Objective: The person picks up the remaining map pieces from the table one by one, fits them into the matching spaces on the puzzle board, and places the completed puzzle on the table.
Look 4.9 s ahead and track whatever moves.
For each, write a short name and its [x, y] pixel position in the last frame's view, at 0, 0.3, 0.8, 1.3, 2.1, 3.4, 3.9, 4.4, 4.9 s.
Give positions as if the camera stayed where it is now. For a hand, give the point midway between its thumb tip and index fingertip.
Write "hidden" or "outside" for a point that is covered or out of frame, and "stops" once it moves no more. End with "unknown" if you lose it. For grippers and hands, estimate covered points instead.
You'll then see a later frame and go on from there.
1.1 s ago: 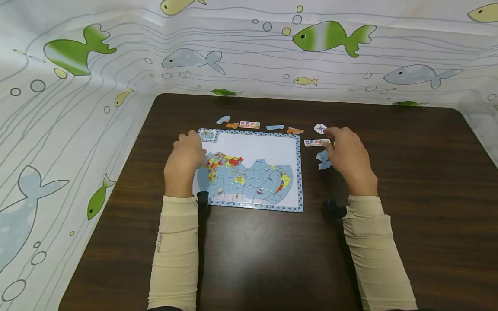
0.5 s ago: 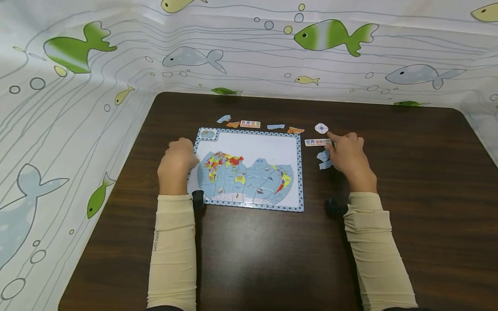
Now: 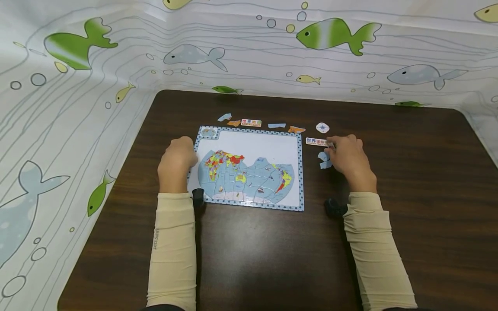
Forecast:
long white title puzzle piece: [317, 142] [316, 146] [316, 149] [315, 150] [324, 140] [289, 139] [279, 135] stops
right hand: [326, 145] [326, 150] [322, 153] [322, 153] [330, 138] [295, 138] [284, 133] [283, 137] [283, 138]

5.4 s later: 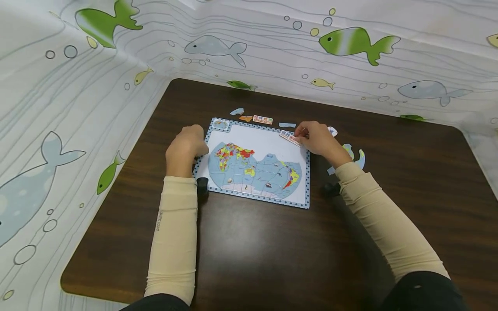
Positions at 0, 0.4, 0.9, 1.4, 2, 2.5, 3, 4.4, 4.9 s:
right hand: [293, 137] [292, 138] [293, 136] [290, 123] [283, 133] [271, 122] [262, 117] stops

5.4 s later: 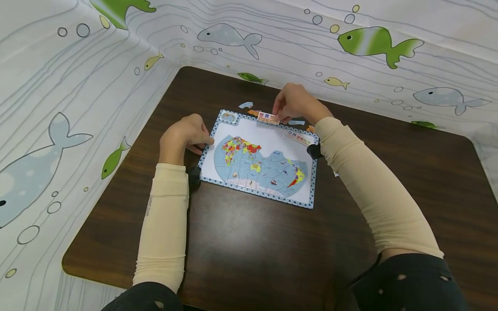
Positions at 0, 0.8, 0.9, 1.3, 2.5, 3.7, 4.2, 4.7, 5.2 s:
short white and orange title puzzle piece: [268, 118] [267, 126] [267, 127] [269, 128] stops
right hand: [271, 117] [271, 125] [271, 125] [272, 128] [273, 129] [270, 127] [265, 122] [259, 116] [256, 112]

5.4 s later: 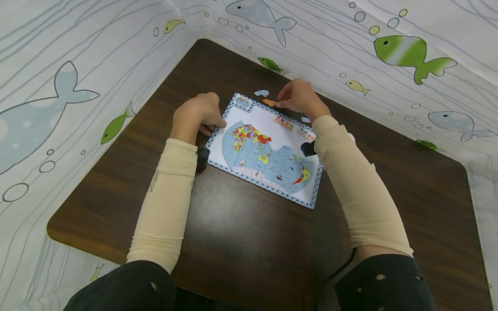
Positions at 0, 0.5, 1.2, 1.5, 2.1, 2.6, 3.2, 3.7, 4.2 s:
small orange map piece: [269, 103] [269, 102] [273, 103] [273, 103] [262, 121] [262, 126] [263, 128] [263, 132] [264, 132]
right hand: [274, 101] [269, 100] [272, 102] [274, 102] [261, 120] [262, 125] [264, 128] stops

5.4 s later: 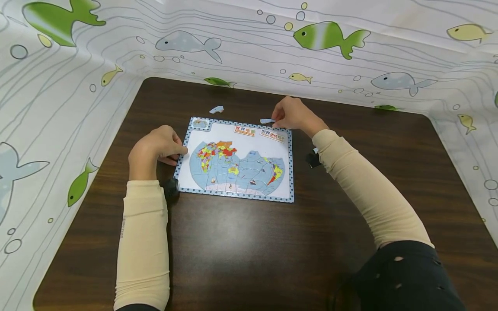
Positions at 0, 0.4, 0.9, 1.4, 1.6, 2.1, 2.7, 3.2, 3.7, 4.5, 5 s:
tapered orange map piece: hidden [283, 125] [284, 125] [284, 125] [284, 125] [278, 125] [266, 128] [251, 132] [241, 140] [237, 145] [237, 145]
right hand: [271, 122] [281, 123] [281, 124] [282, 123] [283, 122] [275, 121] [261, 124] [247, 129] [235, 137] [231, 143] [231, 143]

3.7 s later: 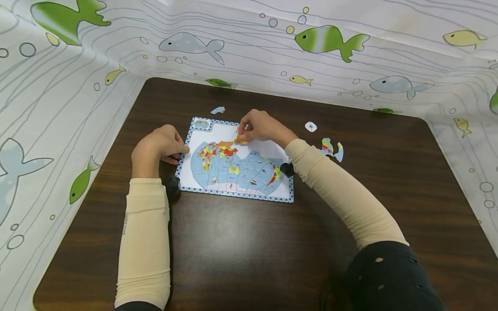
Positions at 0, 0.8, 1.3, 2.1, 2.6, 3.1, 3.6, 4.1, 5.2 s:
right hand: [237, 137] [232, 143] [233, 143] [231, 143] [229, 133] [225, 117] [220, 110] [215, 108] [222, 110]

